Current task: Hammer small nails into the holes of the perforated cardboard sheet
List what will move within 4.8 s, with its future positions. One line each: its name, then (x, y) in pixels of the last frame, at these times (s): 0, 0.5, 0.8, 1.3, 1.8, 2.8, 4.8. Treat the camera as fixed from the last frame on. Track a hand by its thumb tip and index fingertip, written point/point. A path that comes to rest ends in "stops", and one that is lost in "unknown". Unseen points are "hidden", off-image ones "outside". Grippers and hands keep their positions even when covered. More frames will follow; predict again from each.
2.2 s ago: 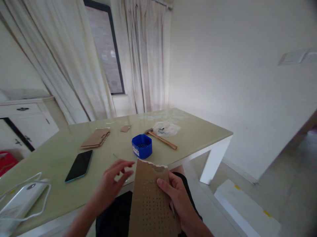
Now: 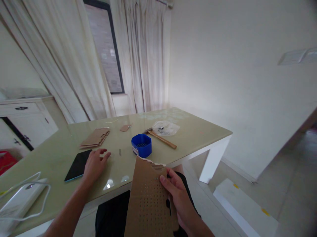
perforated cardboard sheet: (150, 199) (142, 211) (141, 213) (150, 201) (149, 201) (151, 207) (138, 211)
left hand: (111, 151)/(108, 152) (135, 187)/(142, 191) unknown
right hand: (161, 176)/(158, 173) (151, 186)/(150, 184) (148, 190)/(148, 185) (159, 175)/(158, 174) (159, 176)/(158, 175) (153, 181)/(154, 181) (146, 190)/(147, 177)

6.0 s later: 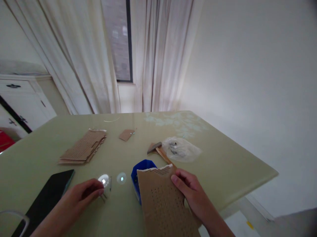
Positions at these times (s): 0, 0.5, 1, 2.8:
perforated cardboard sheet: (163, 206) (152, 189) (147, 189) (144, 186)
left hand: (109, 187)/(104, 193) (101, 186)/(99, 187) (110, 182)/(106, 173) (109, 157)/(110, 163)
right hand: (171, 175)/(174, 185) (153, 166)/(156, 163) (153, 165)/(154, 163) (165, 155)/(167, 152)

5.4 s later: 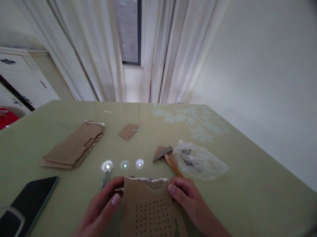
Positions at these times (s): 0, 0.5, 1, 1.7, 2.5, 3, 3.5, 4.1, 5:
small steel nail: hidden (102, 187) (92, 188) (132, 195) (135, 194) (135, 197) (136, 201) (136, 203) (139, 203)
left hand: (114, 184)/(121, 176) (102, 188)/(92, 198) (104, 182)/(99, 185) (135, 194)/(135, 198) (135, 197)/(139, 197) (133, 201)/(137, 200) (132, 202)/(138, 204) (132, 204)/(139, 205) (133, 203)/(141, 204)
right hand: (170, 184)/(172, 198) (179, 169)/(180, 181) (177, 176)/(176, 167) (178, 176)/(175, 169) (177, 175)/(175, 168) (177, 175)/(175, 169) (177, 175)/(175, 168) (177, 175)/(175, 168) (178, 174)/(175, 171)

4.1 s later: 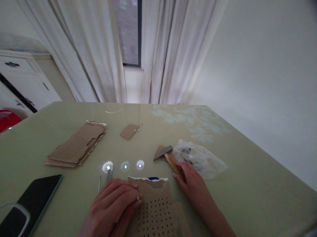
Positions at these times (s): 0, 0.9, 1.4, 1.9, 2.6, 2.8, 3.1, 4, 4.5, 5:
wooden-handled hammer: (175, 170) (175, 170) (186, 182) (181, 200) (174, 201) (171, 200) (168, 199) (184, 174) (180, 178) (180, 178)
small steel nail: (99, 183) (99, 183) (99, 183) (99, 183) (99, 183) (99, 183) (99, 183) (99, 177) (127, 182) (136, 188)
left hand: (133, 200)/(140, 201) (135, 199)/(142, 200) (137, 198)/(144, 200) (137, 197)/(144, 199) (139, 200)/(144, 195) (141, 204)/(144, 183) (140, 204)/(141, 178) (97, 178)/(93, 186) (123, 186)/(130, 180) (136, 188)/(138, 191)
right hand: (177, 174)/(175, 167) (178, 173)/(175, 170) (190, 190)/(186, 193) (187, 213)/(182, 219) (183, 215)/(180, 219) (181, 214)/(177, 219) (175, 208)/(174, 215) (177, 158)/(170, 161) (174, 160)/(166, 165) (172, 162)/(165, 167)

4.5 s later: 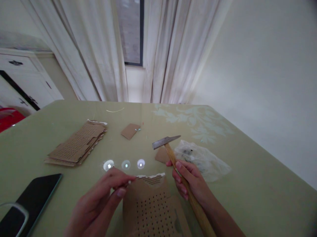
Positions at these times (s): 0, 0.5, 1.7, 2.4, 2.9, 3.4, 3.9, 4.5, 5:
wooden-handled hammer: (182, 180) (181, 180) (194, 193) (182, 201) (170, 201) (187, 179) (184, 176) (181, 179) (178, 180)
small steel nail: (127, 184) (136, 189) (144, 195) (144, 196) (141, 201) (137, 206) (137, 206) (137, 206) hidden
small steel nail: hidden hidden hidden hidden hidden hidden (107, 174) (121, 169) (137, 192)
left hand: (123, 187)/(130, 181) (136, 190)/(138, 192) (139, 195)/(146, 196) (139, 195)/(147, 199) (144, 202)/(146, 181) (121, 175)/(122, 168) (105, 176)/(103, 181) (117, 177)/(120, 172) (137, 194)/(139, 194)
right hand: (176, 161)/(168, 166) (174, 164)/(166, 168) (198, 207)/(186, 200) (190, 214)/(181, 207) (183, 214)/(175, 204) (179, 166)/(174, 170) (178, 161)/(170, 162) (175, 164)/(167, 165) (172, 164)/(163, 165)

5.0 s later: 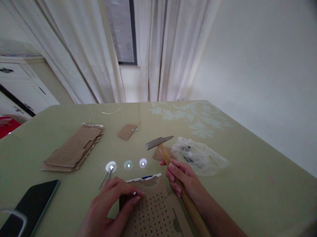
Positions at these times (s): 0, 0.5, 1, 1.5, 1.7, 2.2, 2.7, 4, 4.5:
wooden-handled hammer: (176, 178) (175, 178) (189, 193) (174, 201) (185, 197) (173, 198) (182, 175) (177, 179) (177, 179)
small steel nail: (134, 194) (138, 196) (144, 192) (144, 197) (145, 194) (140, 199) (135, 205) hidden hidden
left hand: (135, 195)/(137, 195) (136, 197)/(142, 197) (141, 195)/(147, 197) (141, 194)/(145, 199) (141, 195)/(146, 199) (146, 202)/(146, 183) (122, 180)/(125, 173) (140, 188)/(140, 188) (140, 189)/(141, 187)
right hand: (168, 163)/(160, 164) (169, 164)/(160, 166) (197, 206)/(181, 194) (192, 216)/(179, 201) (193, 216)/(179, 199) (184, 212)/(174, 200) (171, 161)/(167, 165) (168, 165)/(160, 167) (168, 165)/(159, 167)

